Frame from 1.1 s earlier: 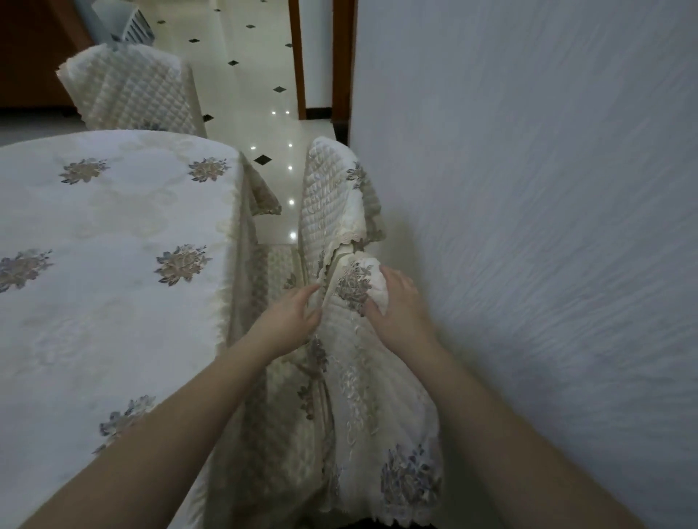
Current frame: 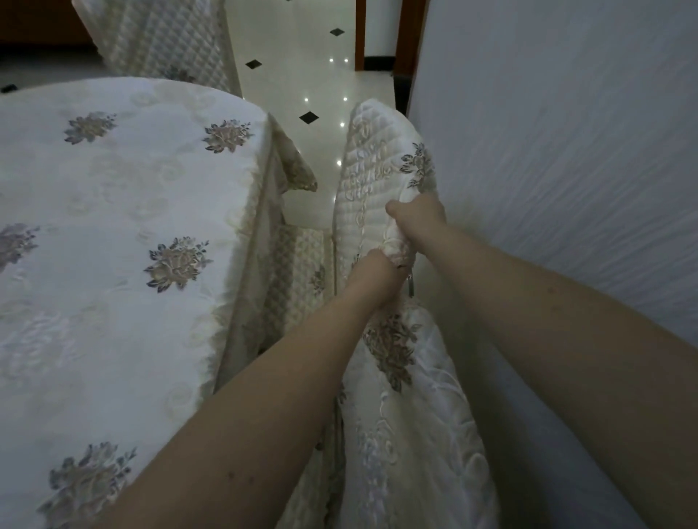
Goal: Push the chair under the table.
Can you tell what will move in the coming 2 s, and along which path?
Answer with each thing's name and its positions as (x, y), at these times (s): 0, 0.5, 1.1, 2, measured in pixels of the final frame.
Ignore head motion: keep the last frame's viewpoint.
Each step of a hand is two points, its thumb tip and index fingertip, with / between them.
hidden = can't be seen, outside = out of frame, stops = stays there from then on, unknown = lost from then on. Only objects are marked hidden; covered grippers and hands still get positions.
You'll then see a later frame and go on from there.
chair with quilted cream cover: (378, 180) (389, 184) (391, 184) (381, 212)
left hand: (399, 265)/(390, 266) (405, 273)/(391, 271) (412, 279)/(392, 274) (317, 371)/(314, 319)
right hand: (390, 205)/(409, 206) (396, 207)/(418, 207) (402, 212)/(420, 210) (383, 315)/(425, 290)

